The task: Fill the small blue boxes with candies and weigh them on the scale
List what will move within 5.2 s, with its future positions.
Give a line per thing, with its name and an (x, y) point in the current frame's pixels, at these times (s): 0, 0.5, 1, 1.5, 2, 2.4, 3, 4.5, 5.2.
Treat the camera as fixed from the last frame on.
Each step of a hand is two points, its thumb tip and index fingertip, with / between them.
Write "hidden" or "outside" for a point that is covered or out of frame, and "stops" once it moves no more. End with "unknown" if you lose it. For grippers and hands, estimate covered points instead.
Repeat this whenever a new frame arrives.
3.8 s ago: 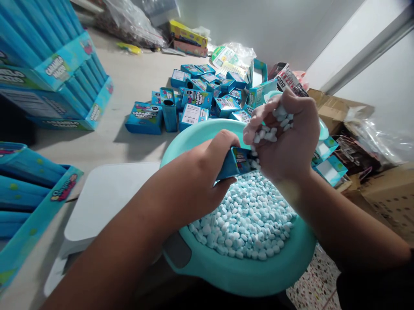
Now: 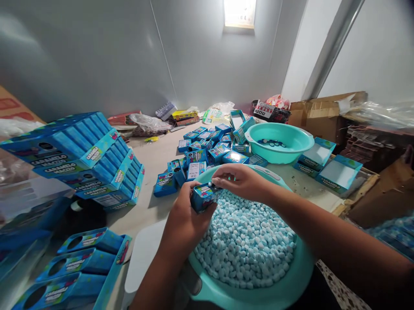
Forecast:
small blue candy box: (204, 196) (205, 192) (195, 189) (205, 192) (221, 204) (219, 203) (216, 202) (206, 194) (202, 197)
handful of blue and white candies: hidden hidden hidden (237, 175) (227, 173) (227, 184) (226, 192) hidden hidden
left hand: (214, 201)/(201, 186) (214, 200)/(197, 184) (207, 193)/(186, 181) (214, 200)/(198, 184) (223, 216)/(217, 198) (222, 215)/(215, 198) (222, 213)/(214, 197) (214, 199)/(195, 184) (210, 197)/(191, 182)
right hand: (212, 181)/(213, 184) (219, 174)/(218, 180) (222, 248)/(217, 224) (220, 166)/(227, 170) (217, 157)/(222, 161) (215, 164)/(217, 167) (217, 163)/(218, 172) (210, 173)/(212, 177) (216, 164)/(214, 172)

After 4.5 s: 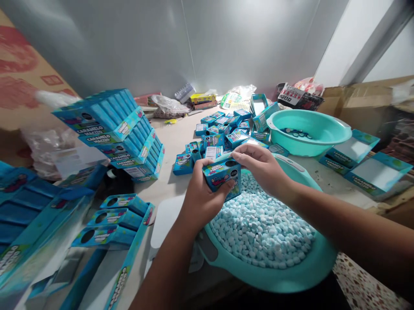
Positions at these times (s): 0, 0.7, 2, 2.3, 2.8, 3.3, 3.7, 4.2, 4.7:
small blue candy box: (223, 176) (219, 177) (151, 199) (166, 207) stops
left hand: (233, 180)/(214, 164) (229, 177)/(211, 161) (159, 201)/(144, 186) (168, 218)/(160, 181) (121, 177)/(129, 168) (117, 180)/(131, 178) (127, 177)/(142, 174) (139, 173)/(162, 174) (152, 172)/(168, 182)
right hand: (232, 153)/(233, 158) (237, 146)/(233, 155) (235, 217)/(223, 196) (234, 205)/(229, 200) (231, 188)/(228, 186) (226, 183)/(225, 184) (229, 183)/(227, 186) (163, 187)/(166, 196) (159, 195)/(172, 202)

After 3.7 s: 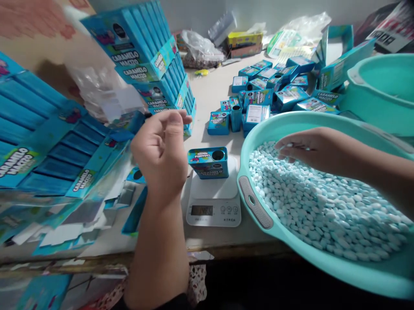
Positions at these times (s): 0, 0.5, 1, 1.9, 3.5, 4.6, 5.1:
left hand: (179, 113)/(193, 116) (193, 112)/(211, 123) (204, 116)/(215, 135) (204, 115)/(216, 133) (202, 119)/(208, 122) (195, 118)/(198, 113) (202, 118)/(194, 114)
right hand: (284, 150)/(277, 154) (219, 136)/(220, 148) (208, 147)/(221, 158) (271, 166)/(262, 162) (226, 147)/(225, 158) (241, 149)/(241, 146) unknown

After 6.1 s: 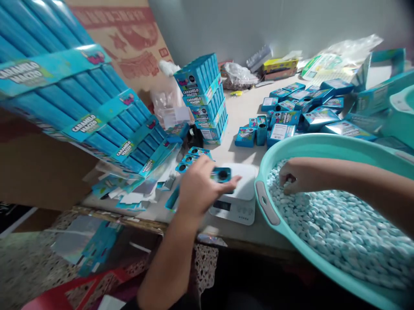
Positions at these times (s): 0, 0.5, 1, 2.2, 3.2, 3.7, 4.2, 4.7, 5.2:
small blue candy box: (219, 177) (164, 197) (184, 184) stops
small blue candy box: (261, 130) (261, 130) (261, 130) (259, 111) (310, 154) (308, 156) (303, 143) (316, 161) (314, 166)
handful of blue and white candies: hidden hidden hidden hidden hidden hidden hidden (368, 122) (347, 137)
left hand: (238, 175)/(218, 173) (160, 179)/(148, 174) (179, 171)/(177, 173) (261, 109)/(254, 111) (313, 161)/(314, 144) (312, 164)/(309, 148) (310, 150)/(302, 138) (325, 170)/(323, 163) (324, 175)/(320, 166)
right hand: (288, 189)/(288, 192) (288, 189)/(286, 191) (291, 186)/(290, 191) (306, 189)/(305, 161) (300, 167)/(288, 174) (296, 167)/(274, 185) unknown

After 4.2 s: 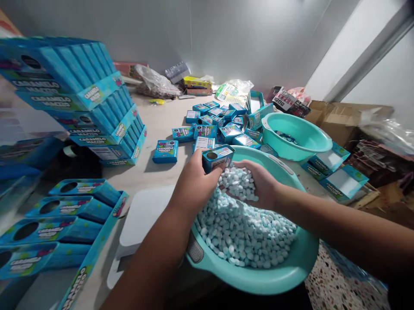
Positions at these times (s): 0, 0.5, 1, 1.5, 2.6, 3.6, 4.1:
small blue candy box: (218, 159) (230, 173) (229, 178) (227, 178) (223, 171) (219, 172) (227, 174)
handful of blue and white candies: hidden (252, 141) (243, 153) (244, 158) (230, 167) hidden hidden
left hand: (223, 165)/(217, 154) (235, 182)/(234, 175) (236, 187)/(233, 179) (235, 188)/(235, 172) (231, 179)/(224, 164) (229, 178)/(223, 163) (230, 184)/(226, 167)

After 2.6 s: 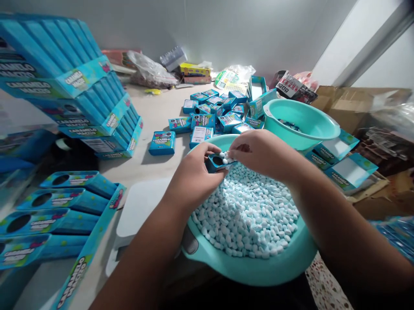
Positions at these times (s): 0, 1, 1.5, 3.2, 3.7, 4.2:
small blue candy box: (220, 162) (216, 163) (221, 166) (205, 159) (219, 159) (226, 170)
handful of blue and white candies: hidden hidden hidden hidden (246, 139) (226, 133)
left hand: (228, 169)/(221, 154) (226, 168)/(220, 153) (227, 174)/(222, 157) (219, 168)/(216, 151) (223, 167)/(216, 151) (234, 179)/(230, 160)
right hand: (230, 153)/(233, 158) (220, 153)/(218, 155) (221, 155)/(220, 159) unknown

